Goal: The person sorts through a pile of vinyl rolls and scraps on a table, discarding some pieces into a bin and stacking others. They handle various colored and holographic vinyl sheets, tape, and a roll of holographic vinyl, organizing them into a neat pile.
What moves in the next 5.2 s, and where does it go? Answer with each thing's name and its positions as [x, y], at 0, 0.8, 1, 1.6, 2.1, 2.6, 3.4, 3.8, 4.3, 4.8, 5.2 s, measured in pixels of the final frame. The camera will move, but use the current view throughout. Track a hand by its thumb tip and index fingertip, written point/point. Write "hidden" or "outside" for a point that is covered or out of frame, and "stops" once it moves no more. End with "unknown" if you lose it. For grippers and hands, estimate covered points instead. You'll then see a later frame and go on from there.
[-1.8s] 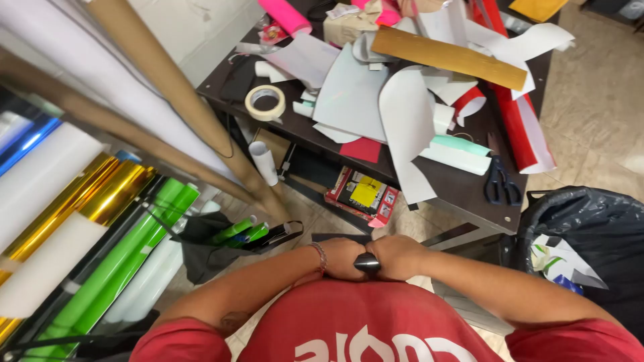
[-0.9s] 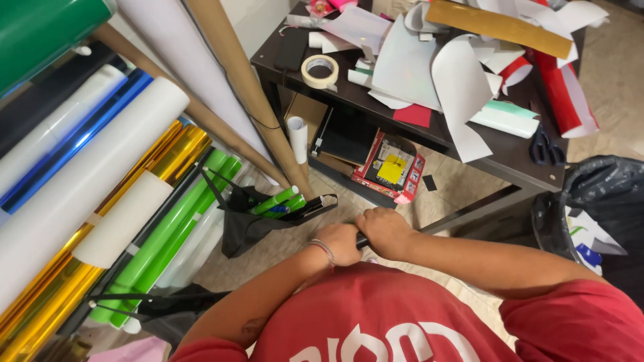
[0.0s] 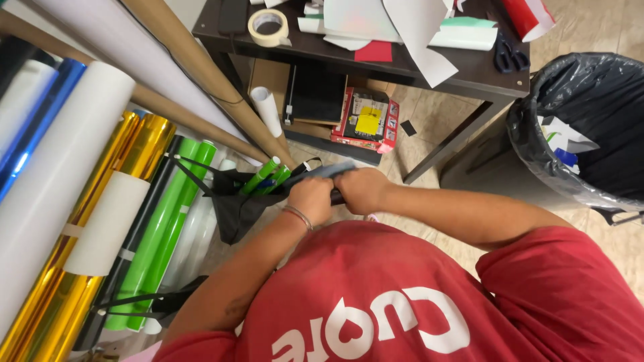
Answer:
black vinyl roll: [335, 191] [331, 199] [326, 200] [297, 146] [271, 51] [266, 36] [263, 33] [263, 47] [287, 20] [284, 32] [274, 76]
masking tape roll: [268, 27] [268, 27] [268, 27] [268, 27] [267, 24] [279, 26] [267, 57] [261, 60] [263, 28] [266, 34] [266, 34]
piece of masking tape: hidden hidden hidden hidden hidden hidden hidden hidden [299, 49] [270, 41] [271, 94]
left hand: [329, 201]/[326, 193] [319, 195]/[321, 192] [320, 211]/[317, 201] [298, 159]/[294, 158] [257, 55]/[261, 35] [269, 52]/[265, 29] [272, 41]/[269, 40] [266, 57]/[261, 50] [284, 34]/[279, 23] [289, 60]/[286, 48] [286, 100]/[279, 89]
right hand: [351, 201]/[348, 192] [338, 214]/[340, 203] [340, 206]/[336, 196] [302, 133]/[298, 128] [287, 48]/[287, 39] [298, 18]/[294, 6] [282, 28]/[280, 23] [292, 40]/[289, 40] [308, 58]/[297, 42] [279, 48]/[269, 32] [275, 95]/[265, 80]

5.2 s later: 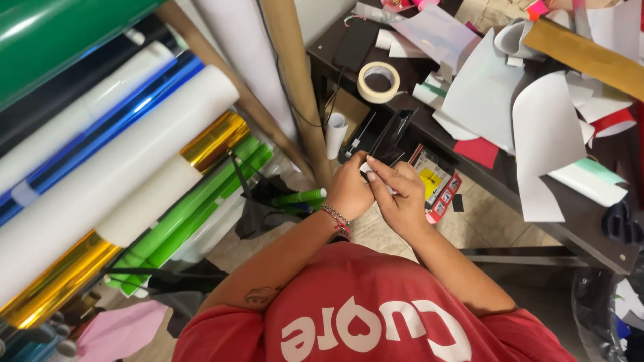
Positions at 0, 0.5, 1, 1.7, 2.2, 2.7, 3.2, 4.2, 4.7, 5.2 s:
black vinyl roll: [378, 153] [350, 221] [324, 278] [334, 273] [307, 258] [228, 301] hidden hidden hidden hidden
piece of masking tape: [366, 168] [351, 240] [321, 282] [330, 284] hidden hidden hidden hidden hidden hidden
long black vinyl scrap with white backing: [545, 136] [545, 136] [545, 136] [545, 136] hidden hidden hidden [545, 117] [593, 135] [592, 148]
left hand: [376, 177]/[373, 160] [356, 241]/[350, 225] [313, 274]/[353, 273] [348, 246]/[348, 281] [315, 282]/[306, 252] [224, 309]/[222, 297] [205, 281]/[203, 269] [369, 202]/[367, 196] [524, 115]/[525, 86] [512, 82]/[512, 81]
right hand: [371, 176]/[370, 160] [341, 246]/[381, 223] [313, 302]/[330, 278] [326, 311]/[329, 273] [312, 267]/[310, 242] [317, 307]/[307, 285] [349, 304]/[347, 286] [528, 160]/[561, 143] [636, 173]/[629, 157] outside

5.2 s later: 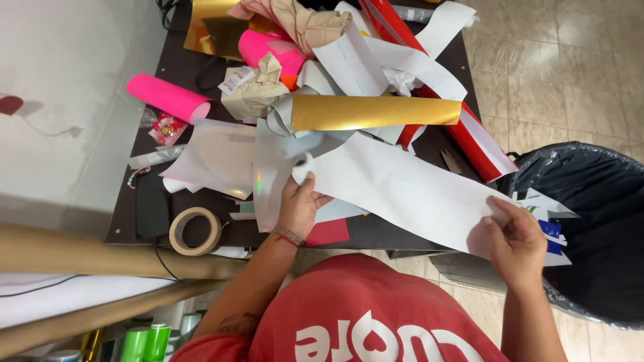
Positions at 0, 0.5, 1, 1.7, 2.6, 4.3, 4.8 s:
long black vinyl scrap with white backing: [413, 193] [373, 189] [331, 173] [321, 128] [474, 218] hidden hidden
dark blue scissors: [453, 166] [453, 166] [453, 166] [464, 189] [617, 291] outside [584, 178]
left hand: [311, 174]/[313, 166] [273, 214]/[273, 199] [225, 156]/[237, 157] [322, 103]/[293, 58] [533, 176]/[577, 116] unknown
right hand: [489, 220]/[496, 200] [472, 183]/[473, 171] [425, 201]/[425, 194] [456, 213]/[460, 206] [628, 322]/[605, 259] outside [555, 190]/[587, 172]

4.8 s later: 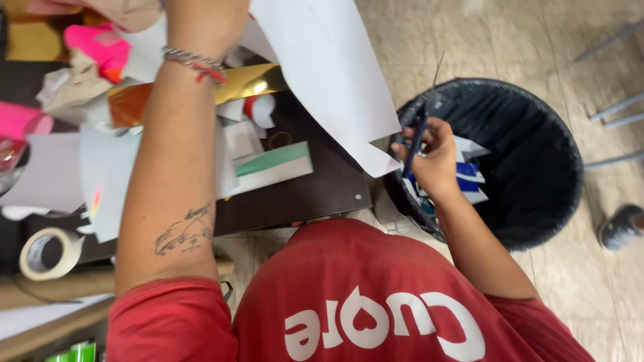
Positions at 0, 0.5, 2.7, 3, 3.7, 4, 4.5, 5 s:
long black vinyl scrap with white backing: hidden outside hidden [37, 281] [52, 279] [57, 280] [69, 271] [64, 286]
dark blue scissors: [421, 129] [340, 180] hidden [299, 183] stops
matte gold vinyl scrap with white backing: [158, 53] [158, 53] [157, 30] [148, 8] [122, 40] [122, 40] outside [135, 38]
curled silver vinyl sheet: hidden [140, 100] [140, 100] [140, 100] [132, 125] [132, 121] [110, 10] [86, 91]
right hand: [389, 148]/[418, 122] [347, 204]/[364, 185] [163, 19]/[159, 21] outside [161, 124]/[118, 95] [152, 109]/[99, 80] [116, 38]/outside [130, 112]/[78, 78]

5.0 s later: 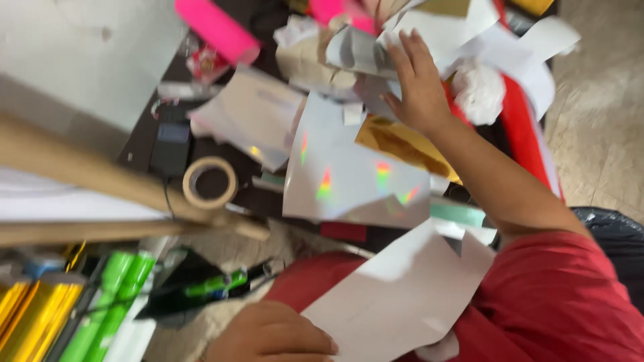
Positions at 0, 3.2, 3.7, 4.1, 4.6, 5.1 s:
long black vinyl scrap with white backing: [402, 292] [408, 329] outside outside outside outside
curled silver vinyl sheet: [362, 53] [366, 83] stops
left hand: outside/[330, 358] [361, 321]/[357, 315] outside outside outside outside
right hand: [382, 92]/[391, 47] outside/[387, 360] outside outside outside outside

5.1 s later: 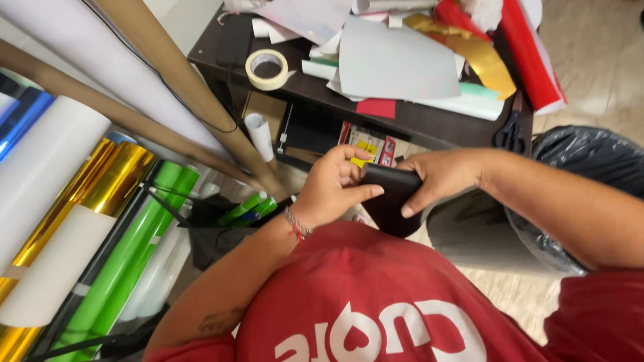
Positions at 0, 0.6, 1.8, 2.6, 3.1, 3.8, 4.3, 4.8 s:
long black vinyl scrap with white backing: [392, 199] [404, 187] [374, 181] [369, 173] [361, 167] [354, 197] [355, 217] [370, 200]
left hand: [379, 191]/[369, 155] [388, 207]/[395, 160] [369, 193]/[370, 142] [357, 173]/[349, 165] [334, 184]/[335, 186] [353, 211]/[347, 190] [348, 234]/[346, 216] [361, 207]/[357, 202]
right hand: [401, 217]/[400, 205] [411, 224]/[396, 202] [383, 223]/[381, 208] [366, 185]/[352, 173] [395, 149]/[389, 153] [366, 192]/[364, 182] [370, 208]/[368, 206] [378, 205]/[376, 192]

